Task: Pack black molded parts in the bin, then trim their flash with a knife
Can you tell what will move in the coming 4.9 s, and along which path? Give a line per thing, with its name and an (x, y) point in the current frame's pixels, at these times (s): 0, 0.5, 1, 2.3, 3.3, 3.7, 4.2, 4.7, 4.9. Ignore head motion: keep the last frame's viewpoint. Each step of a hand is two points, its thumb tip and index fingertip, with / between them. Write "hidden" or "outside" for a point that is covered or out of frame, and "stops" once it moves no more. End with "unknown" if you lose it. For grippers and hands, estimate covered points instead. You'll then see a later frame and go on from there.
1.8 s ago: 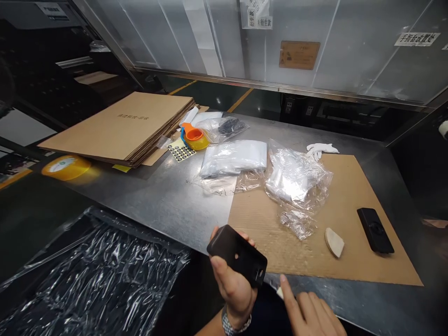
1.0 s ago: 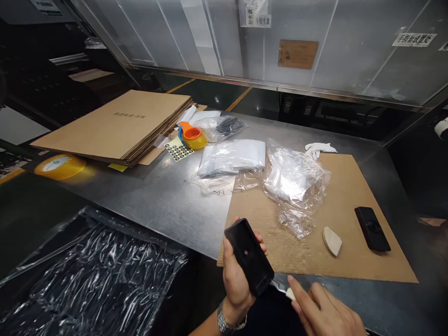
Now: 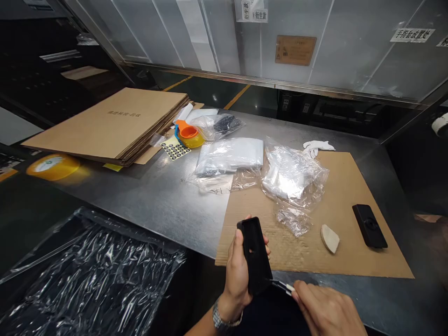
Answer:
black molded plastic shell: (255, 255) (256, 255) (273, 266) (273, 283) (283, 294) (283, 260) (277, 277) (281, 284) (280, 285)
cream-handled trimming knife: (290, 290) (289, 293) (289, 288) (314, 263) (313, 259) (321, 294) (315, 275) (300, 277) (298, 278)
left hand: (243, 228)/(250, 219) (242, 236)/(248, 219) (266, 235)/(288, 261) (266, 244)/(289, 272) (282, 255)/(302, 300) (258, 240)/(268, 233) (278, 272)/(276, 242) (280, 279)/(270, 247) (279, 280)/(268, 247)
right hand: (299, 293)/(302, 306) (292, 292)/(295, 312) (282, 295)/(291, 302) (294, 261)/(293, 260) (298, 257)/(290, 259) (301, 286)/(301, 266) (317, 283)/(302, 264) (302, 284)/(293, 262) (301, 285)/(292, 264)

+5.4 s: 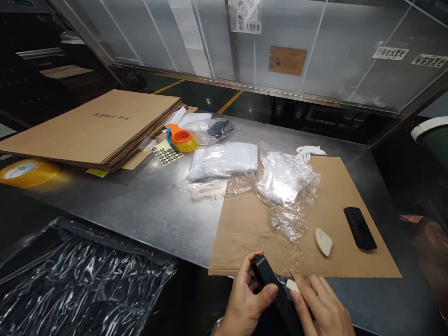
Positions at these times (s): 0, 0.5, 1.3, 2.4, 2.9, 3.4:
black molded plastic shell: (275, 292) (276, 296) (277, 297) (267, 263) (270, 256) (273, 248)
cream-handled trimming knife: (293, 287) (296, 275) (291, 286) (308, 254) (313, 258) (313, 258)
left hand: (276, 286)/(261, 255) (276, 288)/(264, 257) (278, 292)/(265, 260) (250, 253)/(254, 255) unknown
right hand: (294, 295)/(288, 270) (298, 283)/(289, 266) (296, 292)/(288, 269) (300, 249)/(300, 239) (287, 203)/(285, 202) (294, 191)/(292, 199)

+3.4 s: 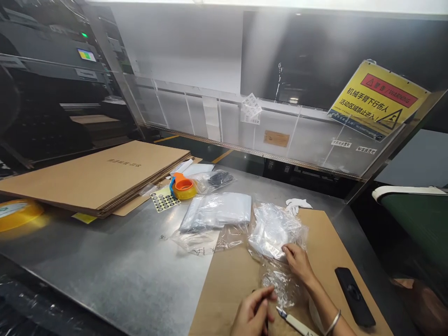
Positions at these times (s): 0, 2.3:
black molded plastic shell: (263, 320) outside
left hand: (274, 288)/(275, 277) (235, 316)/(242, 309)
right hand: (284, 247)/(282, 256) outside

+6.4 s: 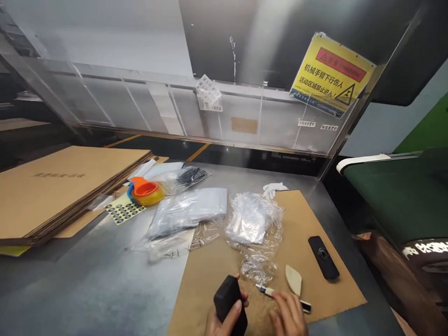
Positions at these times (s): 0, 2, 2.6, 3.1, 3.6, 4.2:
black molded plastic shell: (230, 304) (221, 329) outside (218, 335) (203, 333) (211, 331)
beige wedge-shaped rubbing block: (293, 279) hidden (233, 313) outside (240, 334) hidden
left hand: (240, 306)/(239, 282) (214, 287)/(240, 283) (221, 300)/(252, 308) (223, 292)/(236, 291) (211, 301)/(219, 301) (229, 307)/(214, 285)

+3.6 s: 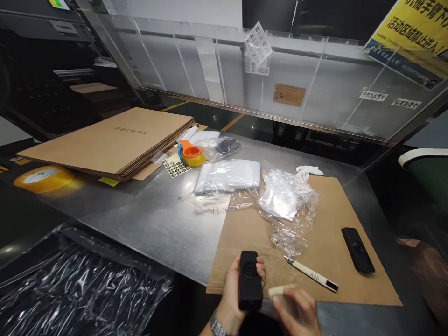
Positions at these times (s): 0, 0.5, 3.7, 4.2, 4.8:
black molded plastic shell: (250, 279) (259, 280) (224, 270) (226, 271) (234, 267)
cream-handled trimming knife: (313, 274) (306, 270) hidden hidden (281, 291)
beige wedge-shaped rubbing block: (281, 291) hidden (327, 252) stops
left hand: (249, 256)/(258, 259) (269, 266)/(253, 244) (194, 284)/(200, 248) (195, 293)/(201, 251) (214, 252)/(222, 238)
right hand: (283, 308)/(276, 301) (311, 256)/(312, 243) unknown

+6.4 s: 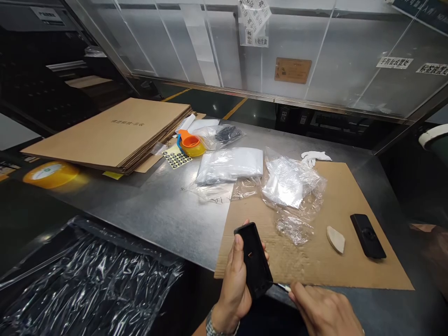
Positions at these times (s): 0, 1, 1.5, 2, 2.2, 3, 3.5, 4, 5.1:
black molded plastic shell: (253, 259) (268, 265) (277, 280) (286, 303) (287, 304) (280, 287) (282, 296) (284, 298) (284, 294)
cream-handled trimming knife: (289, 289) (295, 285) (281, 288) (298, 267) (303, 263) (302, 268) (317, 266) (311, 267) (318, 278)
left hand: (241, 236)/(247, 224) (257, 235)/(280, 255) (270, 247)/(286, 275) (279, 261)/(305, 306) (280, 263)/(305, 311) (273, 253)/(280, 248) (276, 259)/(297, 271) (276, 262)/(301, 297) (277, 258)/(301, 285)
right hand: (296, 295)/(298, 301) (284, 292)/(293, 302) (271, 296)/(286, 301) (289, 268)/(282, 265) (291, 258)/(297, 278) (286, 271)/(286, 264) (299, 250)/(294, 262) (294, 263)/(286, 263) (301, 269)/(295, 260)

